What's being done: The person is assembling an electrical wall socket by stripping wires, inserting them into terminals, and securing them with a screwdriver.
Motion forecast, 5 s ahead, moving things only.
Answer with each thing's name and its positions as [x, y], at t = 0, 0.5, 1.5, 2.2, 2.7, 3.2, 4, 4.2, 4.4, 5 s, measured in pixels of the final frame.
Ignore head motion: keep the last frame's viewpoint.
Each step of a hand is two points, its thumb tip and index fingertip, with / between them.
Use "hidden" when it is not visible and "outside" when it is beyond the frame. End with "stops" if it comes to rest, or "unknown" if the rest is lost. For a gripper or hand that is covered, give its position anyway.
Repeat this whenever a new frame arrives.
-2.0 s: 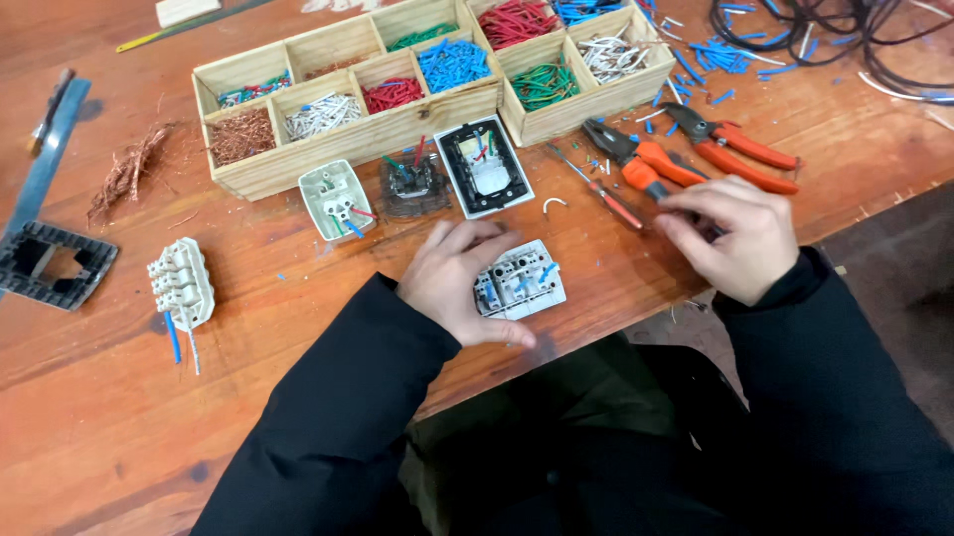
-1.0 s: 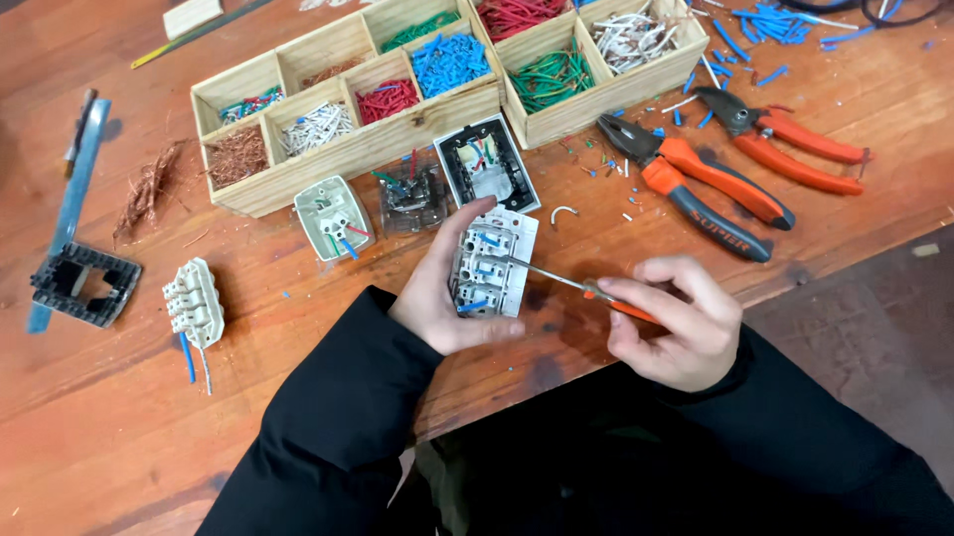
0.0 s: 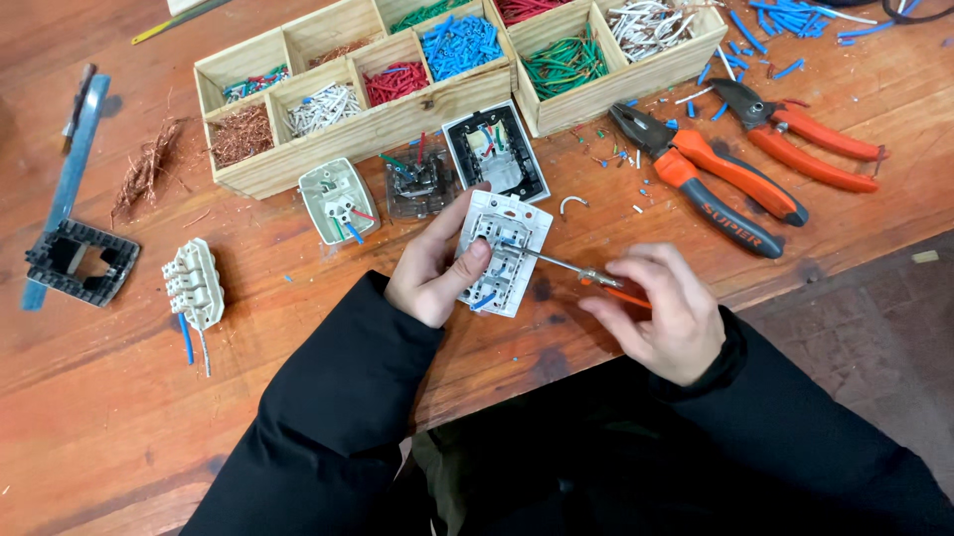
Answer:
white wall socket with blue wires: [502, 255] [504, 254] [508, 258] [502, 256] [494, 264] [502, 289] stops
small orange-handled screwdriver: [590, 275] [591, 278] [589, 276] [582, 277] [635, 201] [630, 196] [622, 188] stops
short curved white wire: [571, 198] [571, 198] [571, 198] [571, 198] [571, 198] [568, 193] [476, 240] [459, 250] [455, 258] [476, 258]
left hand: [488, 245]/[488, 189] [495, 250]/[496, 191] [500, 252]/[495, 190] [488, 243]/[486, 192] [499, 248]/[486, 193] [528, 283]/[513, 227] [476, 251]/[462, 238] [458, 248]/[455, 248] [453, 251]/[454, 252] [470, 255]/[477, 240]
right hand: [597, 293]/[604, 266] [593, 290]/[606, 270] [599, 276]/[596, 268] [585, 281]/[594, 272] [639, 204]/[658, 198] [580, 186]/[579, 181] [508, 230]/[504, 219] [499, 240]/[498, 225] [489, 251]/[488, 236] [508, 246]/[512, 226]

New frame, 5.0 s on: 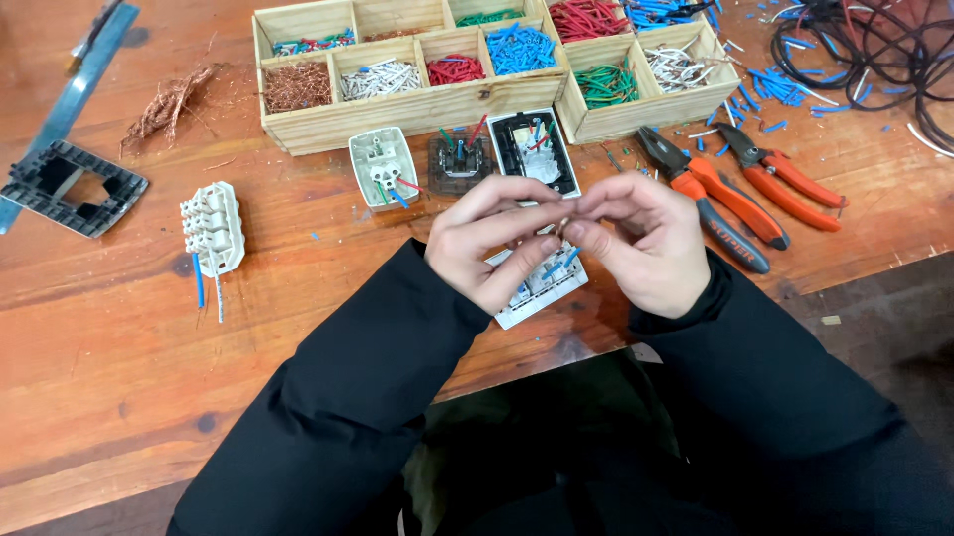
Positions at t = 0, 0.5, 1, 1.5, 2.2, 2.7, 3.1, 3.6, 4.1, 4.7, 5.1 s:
orange and grey combination pliers: [704, 186] [704, 186] [691, 187] [689, 189] [742, 212] [734, 225] [726, 232] [725, 233] [722, 233] stops
short curved white wire: [563, 222] [556, 228] [568, 224] [658, 170] [652, 186] [628, 208] [623, 210] stops
left hand: [552, 221]/[566, 206] [547, 235]/[547, 227] [545, 227]/[549, 220] [616, 187]/[620, 183] [614, 212]/[617, 208] [604, 228]/[603, 228] [600, 227]/[599, 228] [594, 227]/[594, 227] [595, 224]/[598, 225] stops
right hand: [566, 227]/[571, 210] [621, 220]/[628, 215] [678, 216]/[700, 198] [685, 210]/[700, 205] [736, 225]/[741, 215] [755, 200]/[748, 221] [756, 225]/[736, 233] [746, 223]/[736, 234] [743, 228]/[727, 234] stops

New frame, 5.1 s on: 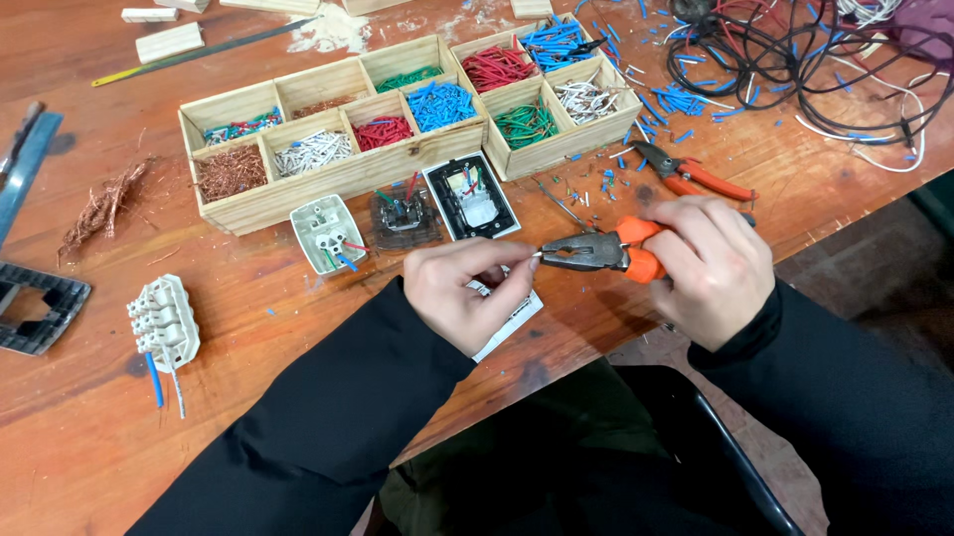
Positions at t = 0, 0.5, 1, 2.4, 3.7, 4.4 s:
short curved white wire: [535, 255] [534, 268] [537, 263] [536, 267] [542, 274] [532, 268]
left hand: [526, 255]/[535, 260] [534, 271]/[537, 278] [527, 262]/[534, 266] [528, 277]/[536, 279] [523, 257]/[534, 267] [527, 269]/[529, 257]
right hand: [665, 241]/[653, 249] [664, 219]/[675, 258] [645, 231]/[650, 246] [624, 212]/[642, 197] [636, 229]/[635, 221] [636, 212]/[644, 203]

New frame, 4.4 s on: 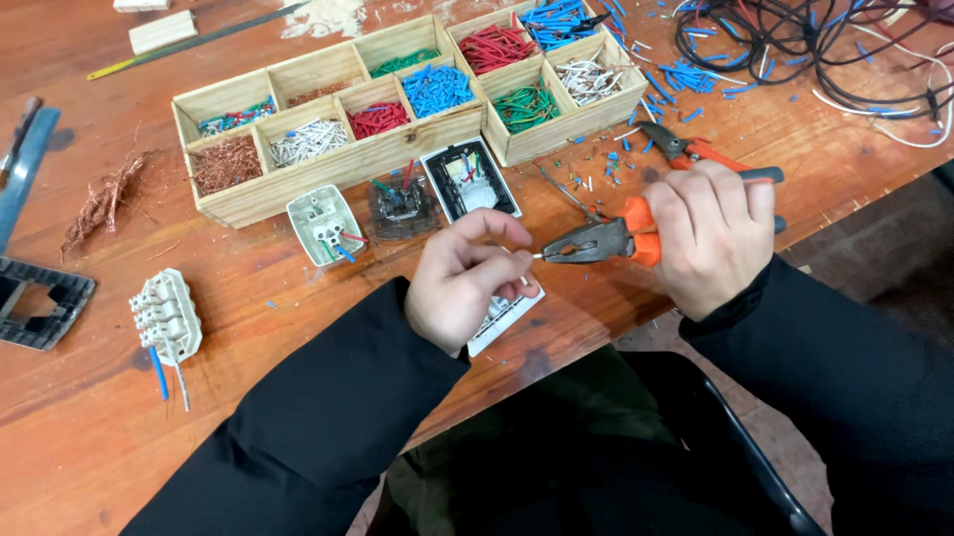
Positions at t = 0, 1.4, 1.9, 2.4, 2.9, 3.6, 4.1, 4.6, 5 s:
orange and grey combination pliers: [647, 231] [654, 223] [655, 212] [647, 223] [651, 229] [650, 221] stops
short curved white wire: [534, 256] [540, 245] [531, 229] [542, 240] [539, 254] [540, 241] stops
left hand: [528, 257]/[531, 245] [536, 249]/[536, 245] [523, 236]/[524, 229] [532, 238]/[543, 238] [533, 254]/[536, 258] [525, 256]/[537, 241] [519, 252]/[530, 240] [522, 251]/[532, 239] [531, 255]/[530, 241]
right hand: [641, 196]/[650, 186] [657, 183]/[660, 187] [659, 188]/[653, 169] [667, 208]/[636, 193] [649, 181]/[657, 187] [653, 185]/[657, 181] [647, 188]/[644, 175] [647, 190]/[641, 178] [658, 177]/[660, 178]

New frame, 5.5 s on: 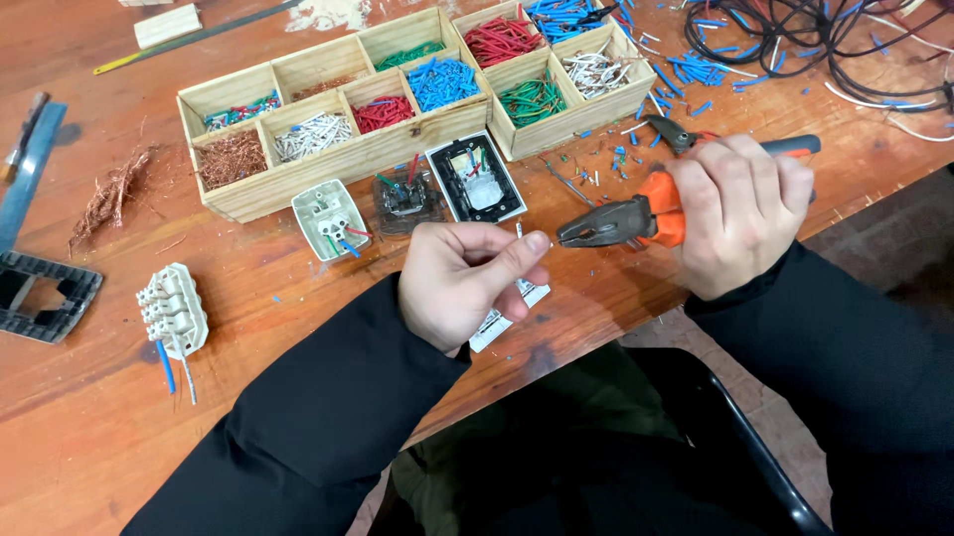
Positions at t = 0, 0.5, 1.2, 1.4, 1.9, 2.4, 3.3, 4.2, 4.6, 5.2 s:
orange and grey combination pliers: [666, 210] [655, 210] [653, 211] [654, 211] [651, 212] [659, 218] [665, 213] [651, 225] [641, 227] [669, 190]
short curved white wire: [523, 237] [547, 236] [546, 231] [545, 234] [545, 232] [530, 244] [553, 241] [534, 232] [530, 230] [508, 211]
left hand: [540, 241]/[543, 268] [527, 246]/[543, 234] [521, 248]/[537, 235] [522, 249]/[541, 234] [524, 249]/[538, 235] [539, 237]/[542, 268] [539, 242]/[542, 238] [542, 237]/[536, 223] [543, 239]/[536, 226] [517, 216]/[510, 205]
right hand: [664, 169]/[675, 165] [650, 179]/[651, 170] [649, 188]/[640, 167] [650, 184]/[645, 171] [650, 182]/[649, 176] [669, 172]/[673, 179] [665, 169]/[673, 172] [652, 215]/[642, 195] [657, 218]/[631, 204] [657, 212]/[680, 154]

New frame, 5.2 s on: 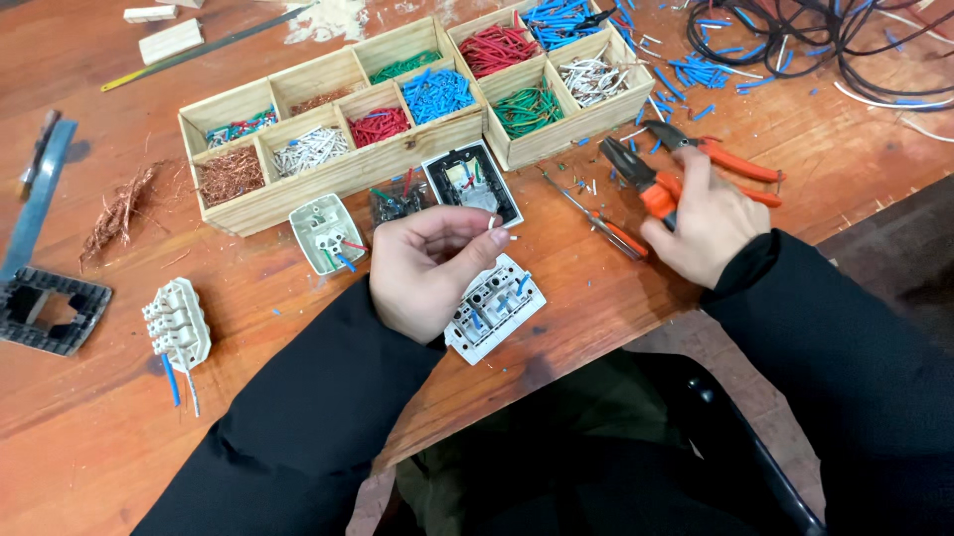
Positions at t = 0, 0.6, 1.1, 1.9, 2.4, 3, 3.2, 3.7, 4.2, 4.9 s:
orange and grey combination pliers: [665, 198] [641, 142] stops
short curved white wire: [495, 228] [570, 179] [631, 121] [619, 115] [609, 74] hidden hidden hidden hidden hidden
short white wire with stripped ends: hidden hidden hidden hidden hidden hidden [593, 72] [597, 75] [579, 101] [605, 60]
left hand: [504, 233]/[497, 221] [568, 187]/[570, 173] [561, 131]/[552, 135] [526, 133]/[522, 149] [529, 128]/[521, 146] [524, 139]/[521, 155] [526, 142]/[521, 166] [589, 78]/[587, 81] [566, 104]/[567, 111] [528, 128]/[519, 124]
right hand: [653, 220]/[676, 161] [602, 191]/[599, 151] [656, 115]/[654, 116] [645, 105]/[641, 109] [631, 72]/[624, 72] [599, 101]/[606, 106] [602, 68]/[596, 69] [600, 79]/[591, 57] [603, 106]/[595, 82] [629, 52]/[628, 53]

